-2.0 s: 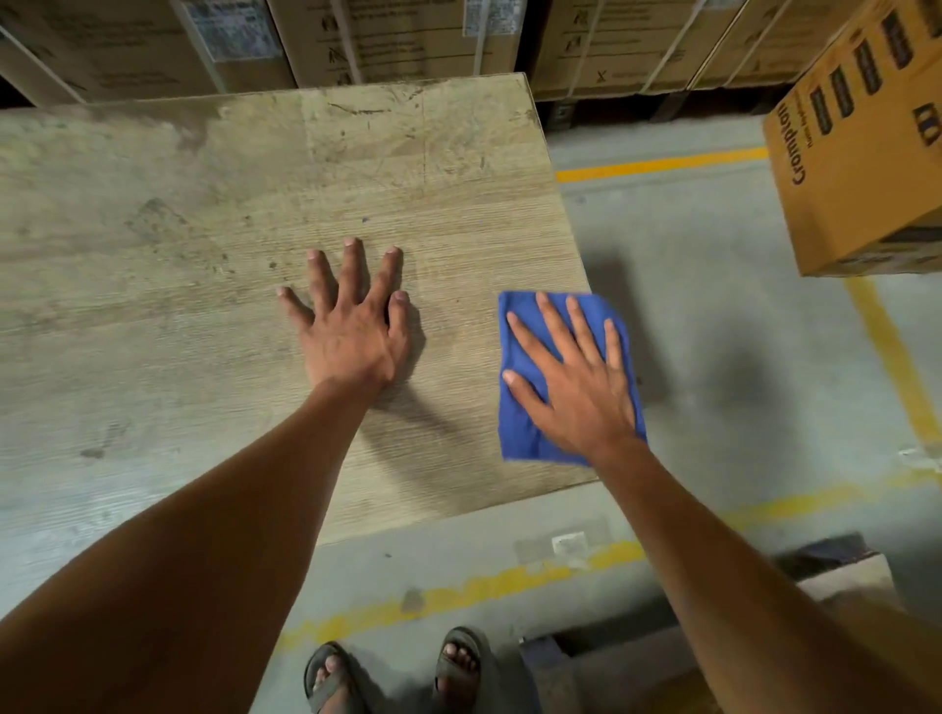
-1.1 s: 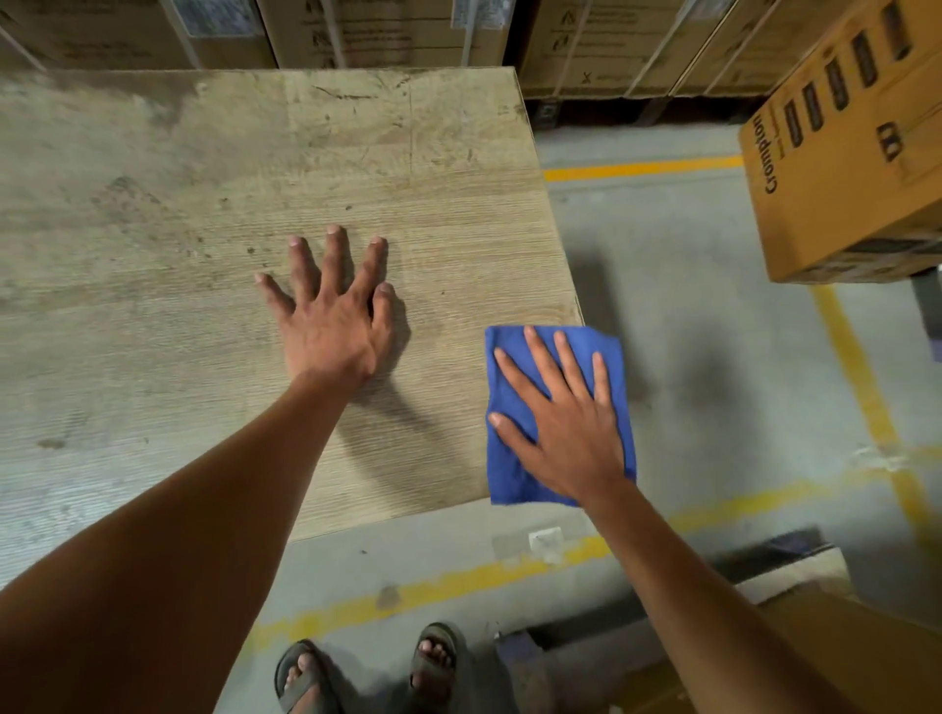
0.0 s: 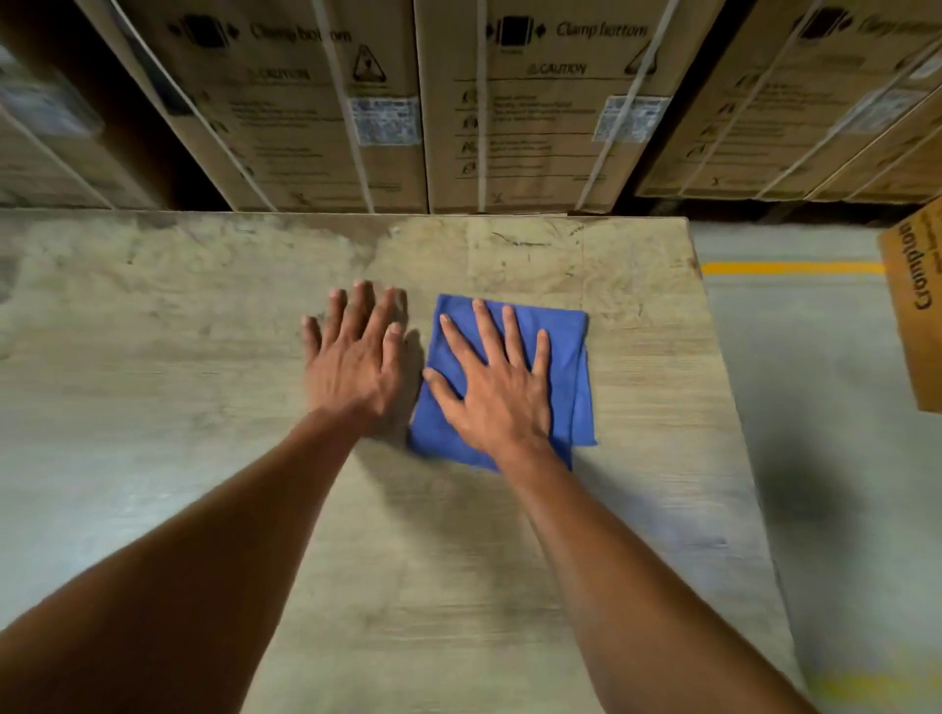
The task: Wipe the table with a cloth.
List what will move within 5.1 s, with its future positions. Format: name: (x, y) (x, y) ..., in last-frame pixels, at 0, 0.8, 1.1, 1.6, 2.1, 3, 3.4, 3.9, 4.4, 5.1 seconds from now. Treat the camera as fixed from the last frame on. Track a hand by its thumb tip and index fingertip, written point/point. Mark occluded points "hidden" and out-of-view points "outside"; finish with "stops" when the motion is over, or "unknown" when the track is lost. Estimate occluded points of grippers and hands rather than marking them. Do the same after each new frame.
blue cloth: (505, 383) (495, 400) (493, 278) (526, 404) (562, 294) (572, 284) (584, 307) (646, 355) (646, 306) (659, 258)
left hand: (392, 326)/(384, 286) (376, 282)/(369, 236) (378, 285)/(372, 237) (390, 301)/(379, 255) (476, 301)/(464, 258) (475, 302)/(464, 259) (474, 303)/(465, 261) (550, 305)/(535, 262) (555, 294)/(542, 252) (555, 295)/(542, 252)
right hand: (432, 373)/(450, 317) (427, 397)/(447, 338) (427, 272)/(446, 222) (455, 401)/(474, 341) (493, 289)/(508, 237) (505, 278)/(521, 230) (521, 297)/(539, 250) (580, 343)/(600, 290) (584, 297)/(601, 249) (610, 246)/(626, 204)

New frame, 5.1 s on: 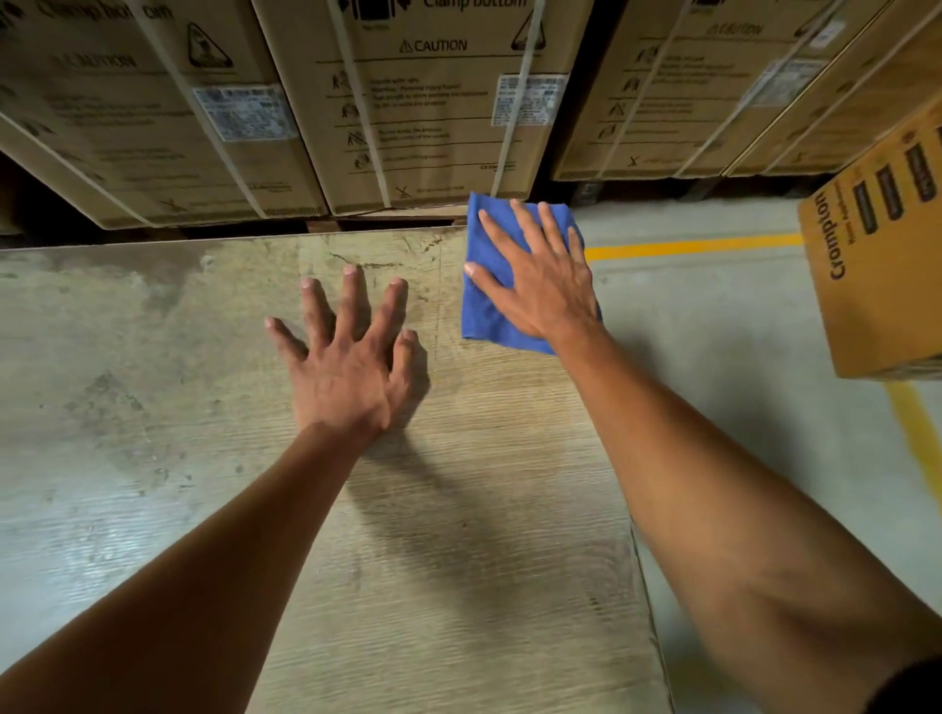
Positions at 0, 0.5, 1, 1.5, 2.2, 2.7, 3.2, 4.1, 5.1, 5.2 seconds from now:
blue cloth: (528, 274) (578, 538) (546, 469) (435, 640) outside outside hidden hidden hidden hidden
left hand: (403, 330)/(387, 277) (413, 407)/(409, 348) (408, 557)/(402, 488) (358, 609)/(348, 512) outside outside unknown
right hand: (468, 265)/(487, 211) (505, 529)/(525, 455) (463, 463)/(485, 389) (351, 638)/(370, 543) outside unknown

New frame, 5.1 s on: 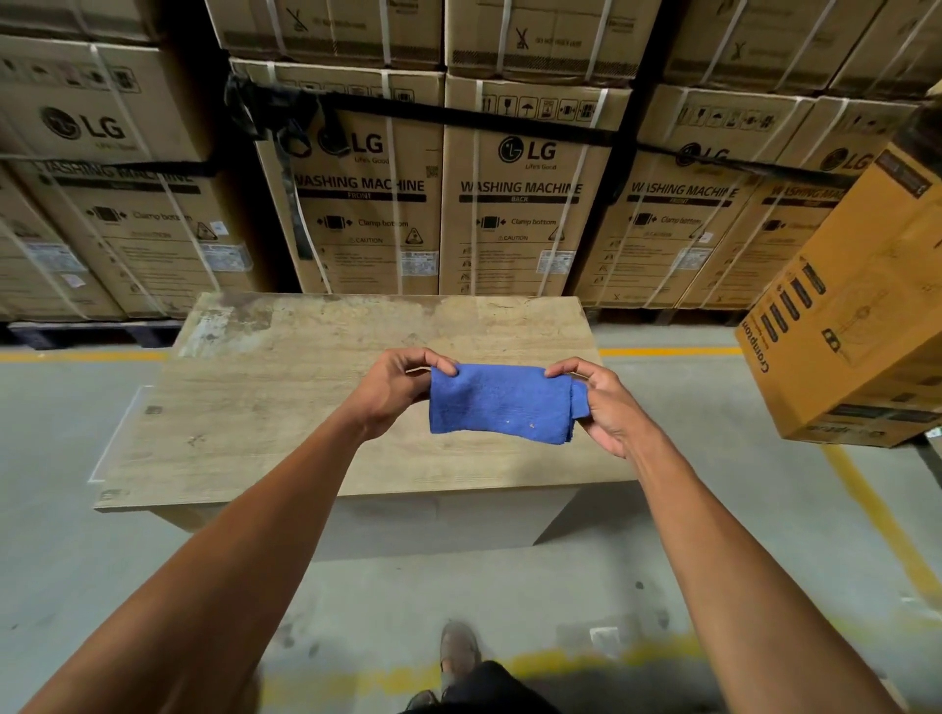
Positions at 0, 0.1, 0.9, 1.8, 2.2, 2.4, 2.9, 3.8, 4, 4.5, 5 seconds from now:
blue cloth: (505, 402) (500, 389) (414, 355) (184, 318) (151, 338) (148, 354) (93, 386) (137, 427) (139, 430) (146, 435) (135, 429)
left hand: (438, 379)/(450, 379) (432, 369)/(444, 369) (369, 357)/(368, 338) (119, 335)/(130, 337) (106, 350)/(83, 356) (99, 371)/(101, 381) (74, 418)/(48, 411) (117, 442)/(107, 438) (131, 441)/(123, 438) (149, 443)/(147, 434) (118, 461)/(118, 453)
right hand: (557, 396)/(548, 380) (552, 384)/(541, 370) (455, 331)/(443, 329) (229, 297)/(226, 305) (183, 323)/(202, 306) (176, 333)/(193, 320) (113, 359)/(105, 341) (164, 401)/(159, 412) (161, 407)/(160, 413) (150, 421)/(148, 431) (154, 390)/(149, 394)

